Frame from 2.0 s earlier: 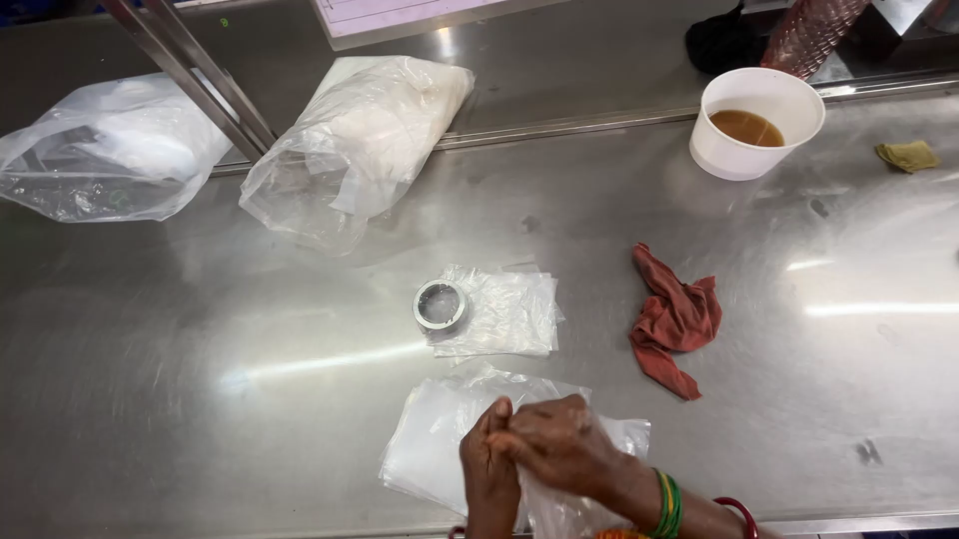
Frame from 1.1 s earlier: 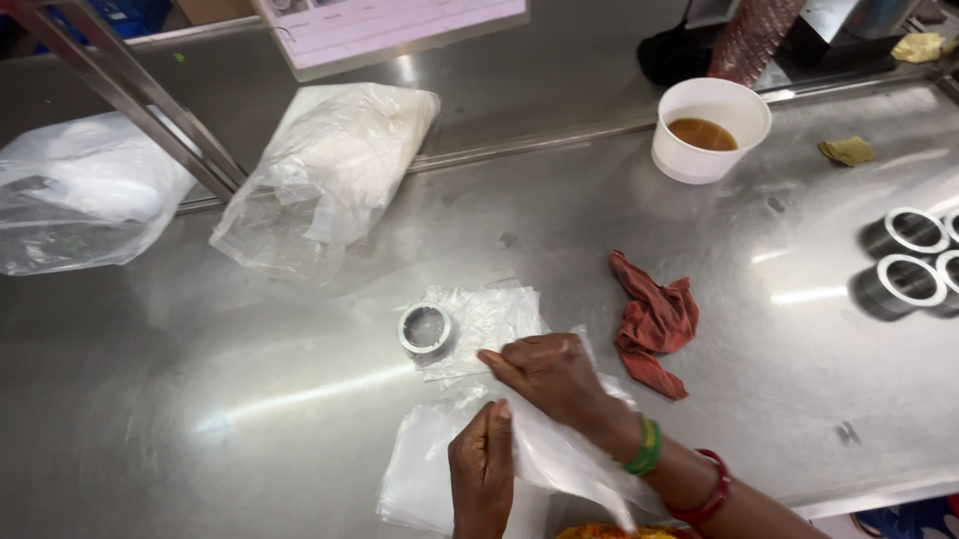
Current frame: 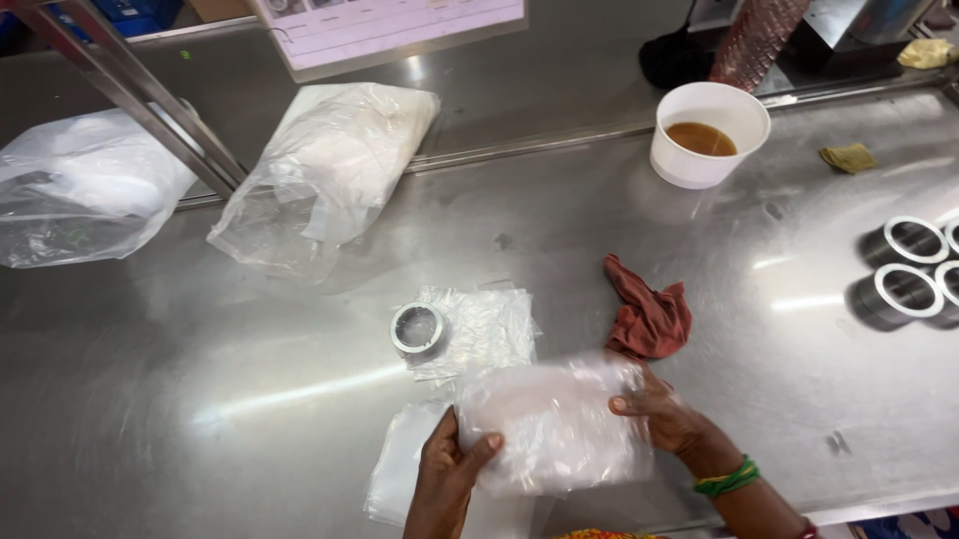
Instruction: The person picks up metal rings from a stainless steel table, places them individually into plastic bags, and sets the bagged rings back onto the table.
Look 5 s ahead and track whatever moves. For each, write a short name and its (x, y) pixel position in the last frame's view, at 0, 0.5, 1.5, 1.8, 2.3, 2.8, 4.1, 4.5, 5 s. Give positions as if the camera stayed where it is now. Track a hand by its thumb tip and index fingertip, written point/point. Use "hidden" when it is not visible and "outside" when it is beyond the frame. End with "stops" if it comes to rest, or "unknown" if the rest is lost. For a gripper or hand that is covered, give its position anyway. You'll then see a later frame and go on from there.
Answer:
shiny metal ring: (418, 329) (407, 326) (388, 320) (394, 313) (427, 326) (424, 337) (413, 331) (386, 321) (433, 334)
small bunch of clear plastic bags: (551, 427) (488, 324) (459, 325) (474, 319) (484, 321) (487, 330) (478, 332) (473, 331) (485, 330)
left hand: (498, 435)/(489, 402) (430, 371)/(414, 300) (409, 333)/(376, 296) (409, 325)/(384, 290) (442, 351)/(422, 297) (482, 460)/(445, 439) (428, 349)/(394, 309) (415, 333)/(366, 299) (463, 360)/(411, 301)
right hand: (622, 397)/(603, 369) (518, 323)/(527, 309) (485, 316)/(497, 304) (498, 313)/(506, 305) (501, 317)/(526, 291) (546, 451)/(550, 381) (529, 306)/(526, 307) (518, 308)/(535, 320) (532, 318)/(556, 299)

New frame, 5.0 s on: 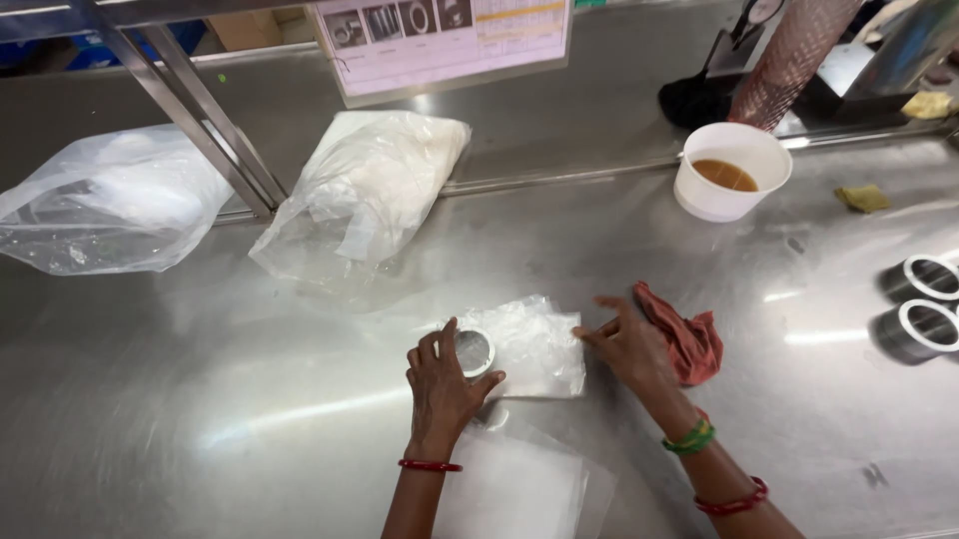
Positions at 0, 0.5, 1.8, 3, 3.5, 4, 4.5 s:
stack of translucent plastic bags: (524, 488) (506, 497) (511, 508) (513, 514) (525, 519) (511, 500) (524, 483)
left hand: (501, 379)/(452, 318) (472, 450)/(433, 460) (485, 493)/(452, 455) (472, 500)/(467, 472) (490, 485)/(486, 456) (468, 432)/(473, 445) (447, 411)/(479, 435)
right hand: (572, 338)/(593, 321) (545, 488)/(543, 446) (533, 497)/(527, 450) (523, 478)/(506, 437) (473, 469)/(482, 451) (476, 423)/(503, 432) (449, 386)/(458, 385)

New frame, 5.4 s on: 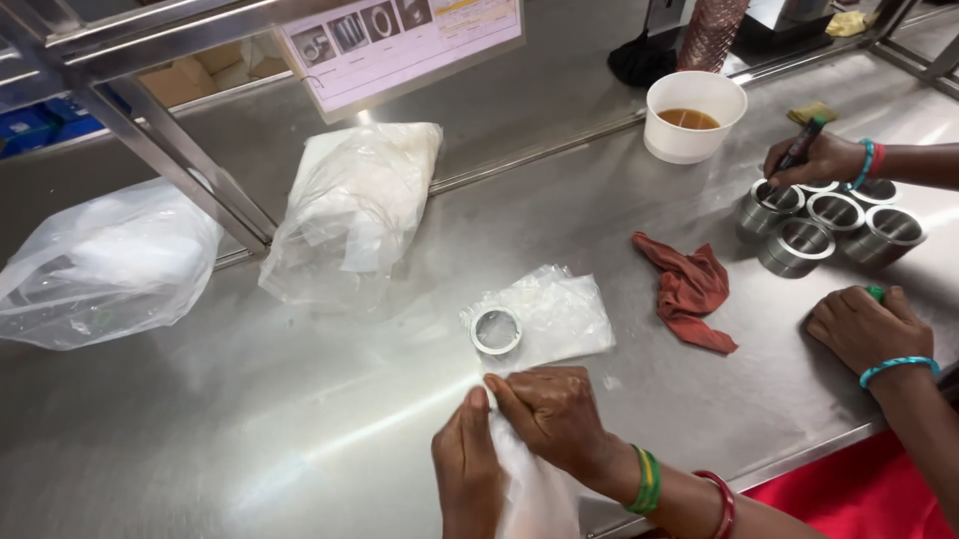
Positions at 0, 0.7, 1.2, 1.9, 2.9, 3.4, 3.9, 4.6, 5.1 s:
stack of translucent plastic bags: (527, 482) (577, 477) (580, 453) (559, 438) (582, 458) (581, 483) (588, 471) (578, 458) (577, 445)
left hand: (474, 399)/(503, 417) (487, 404)/(513, 409) (498, 408)/(508, 395) (514, 443)/(528, 416) (565, 438)/(543, 390) (553, 433)/(543, 422) (556, 413)/(557, 430) (525, 361)/(555, 377) (527, 353)/(563, 365)
right hand: (496, 386)/(524, 417) (519, 399)/(544, 418) (506, 352)/(533, 380) (565, 406)/(558, 399) (578, 429)/(582, 382) (557, 393)/(573, 404) (573, 378)/(587, 405) (547, 351)/(563, 378) (543, 321)/(559, 350)

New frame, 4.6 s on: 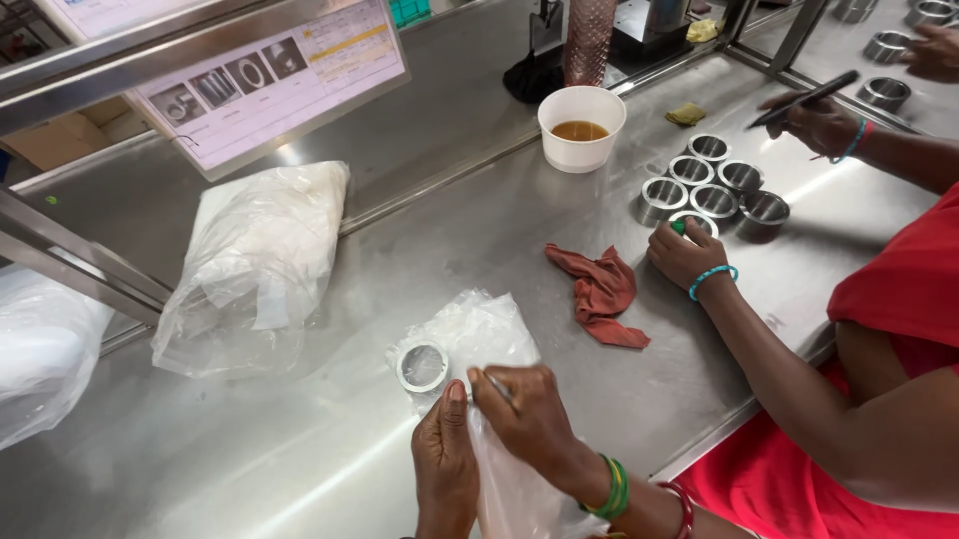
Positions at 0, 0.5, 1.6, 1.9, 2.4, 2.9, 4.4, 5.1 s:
stack of translucent plastic bags: (517, 482) (513, 471) (533, 477) (510, 499) (516, 478) (533, 470) stops
left hand: (452, 391)/(486, 401) (453, 383)/(491, 388) (476, 394)/(506, 410) (458, 379)/(474, 407) (480, 391)/(494, 405) (508, 467)/(498, 454) (533, 462)/(523, 423) (529, 472)/(522, 441)
right hand: (471, 379)/(492, 403) (461, 349)/(483, 376) (472, 353)/(499, 381) (455, 418)/(474, 431) (491, 445)/(505, 397) (525, 442)/(518, 394) (568, 492)/(552, 484) (562, 494)/(558, 490)

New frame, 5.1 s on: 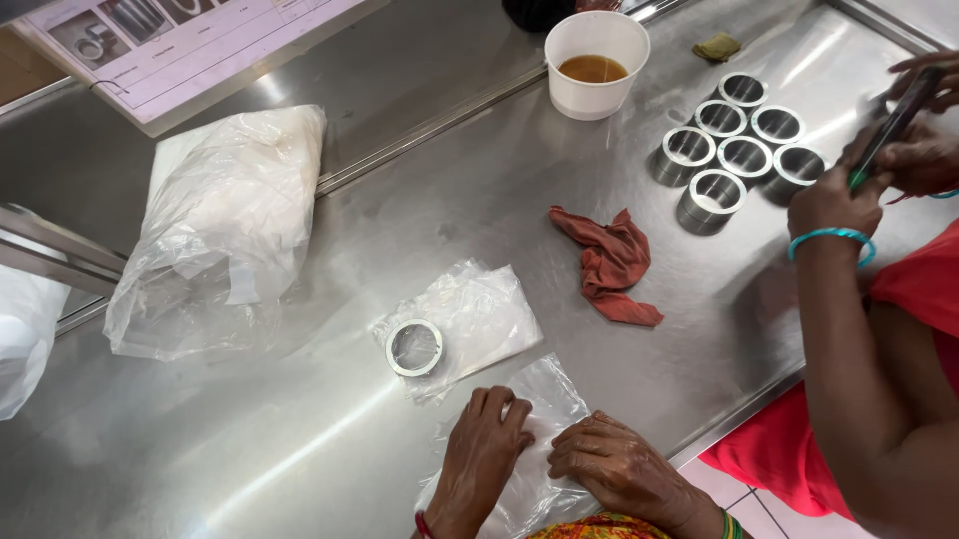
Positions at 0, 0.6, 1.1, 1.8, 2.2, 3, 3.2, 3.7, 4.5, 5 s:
stack of translucent plastic bags: (527, 452) (522, 470) (503, 471) (503, 461) (497, 476) (504, 477) (503, 464) (511, 470) (500, 458) (500, 469)
left hand: (529, 448)/(523, 416) (506, 448)/(495, 433) (461, 421)/(478, 439) (472, 413)/(466, 416) (486, 412)/(470, 404) (440, 363)/(464, 392) (447, 371)/(470, 394) (429, 367)/(458, 385) (433, 382)/(465, 383) (423, 386)/(461, 381)
right hand: (564, 475)/(560, 472) (551, 434)/(547, 403) (548, 454)/(536, 445) (525, 423)/(544, 394) (504, 402)/(504, 397) (449, 397)/(468, 405) (422, 370)/(445, 377) (436, 384)/(462, 402) (418, 358)/(455, 384) (435, 372)/(465, 393)

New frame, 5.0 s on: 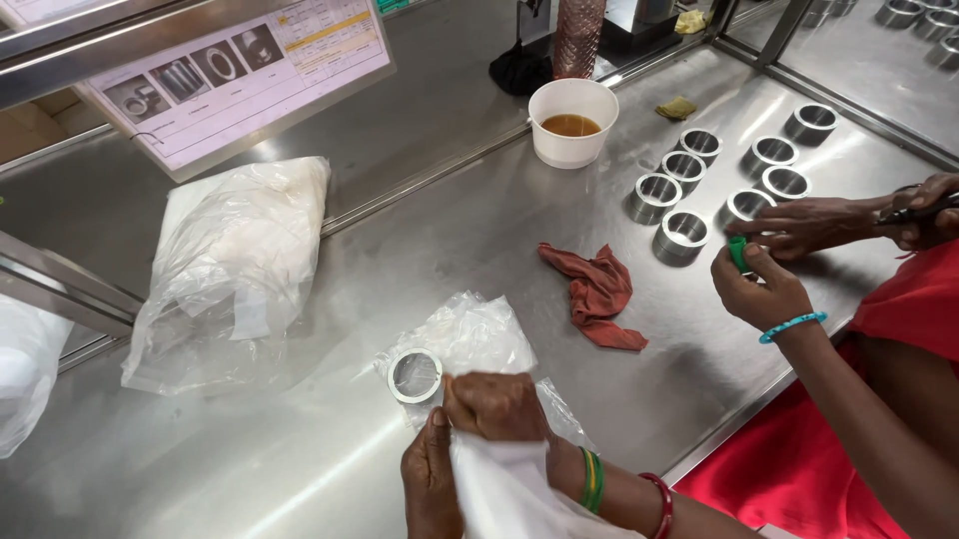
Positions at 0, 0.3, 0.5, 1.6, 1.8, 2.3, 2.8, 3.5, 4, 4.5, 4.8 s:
stack of translucent plastic bags: (509, 491) (510, 488) (512, 496) (521, 443) (511, 449) (533, 439) (569, 415) (541, 474) (536, 490) (523, 352) (481, 293)
left hand: (430, 416)/(465, 412) (433, 404)/(469, 427) (424, 394)/(460, 405) (500, 451)/(477, 414) (477, 452)/(464, 412) (466, 441)/(446, 409) (492, 500)/(446, 433) (496, 492)/(478, 446) (501, 514)/(504, 460) (422, 374)/(408, 330) (436, 400)/(413, 346)
right hand: (446, 394)/(474, 414) (431, 392)/(464, 409) (428, 401)/(454, 414) (489, 350)/(506, 360) (511, 421)/(499, 356) (554, 407)/(545, 376) (598, 408)/(595, 391) (557, 485)/(602, 430) (555, 501)/(555, 451) (544, 360)/(546, 328) (504, 292)/(512, 263)

